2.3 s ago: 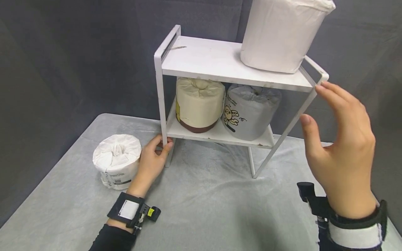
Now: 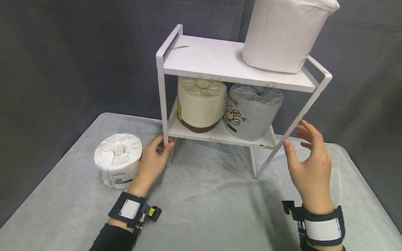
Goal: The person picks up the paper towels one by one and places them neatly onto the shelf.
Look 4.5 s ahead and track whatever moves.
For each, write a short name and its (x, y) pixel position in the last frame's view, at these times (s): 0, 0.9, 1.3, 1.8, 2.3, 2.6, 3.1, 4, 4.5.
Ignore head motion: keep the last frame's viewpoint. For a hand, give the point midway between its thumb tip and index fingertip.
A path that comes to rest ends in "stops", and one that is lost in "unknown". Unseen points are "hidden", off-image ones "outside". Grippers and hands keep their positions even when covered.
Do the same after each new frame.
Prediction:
left hand: (176, 142) (176, 141) (176, 140) (175, 141) (171, 144) (170, 143) (156, 140) (141, 148) (140, 153)
right hand: (289, 132) (284, 134) stops

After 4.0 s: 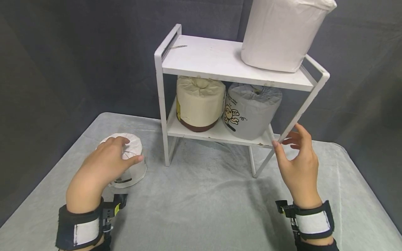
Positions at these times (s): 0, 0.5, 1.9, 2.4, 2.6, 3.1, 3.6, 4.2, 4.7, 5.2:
white wrapped paper roll with cartoon print: (120, 160) (120, 160) (120, 160) (121, 157) (121, 156) (125, 150) (123, 134) (123, 128) (120, 121) (116, 119)
left hand: (140, 148) (140, 153) (138, 154) (134, 146) (135, 145) (133, 137) (131, 127) (132, 122) (132, 118) (132, 116)

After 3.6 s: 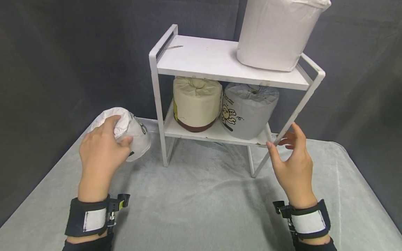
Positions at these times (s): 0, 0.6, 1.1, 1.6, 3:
white wrapped paper roll with cartoon print: (120, 135) (120, 129) (117, 122) (112, 120) (95, 97)
left hand: (129, 128) (129, 123) (129, 118) (128, 117) (115, 98)

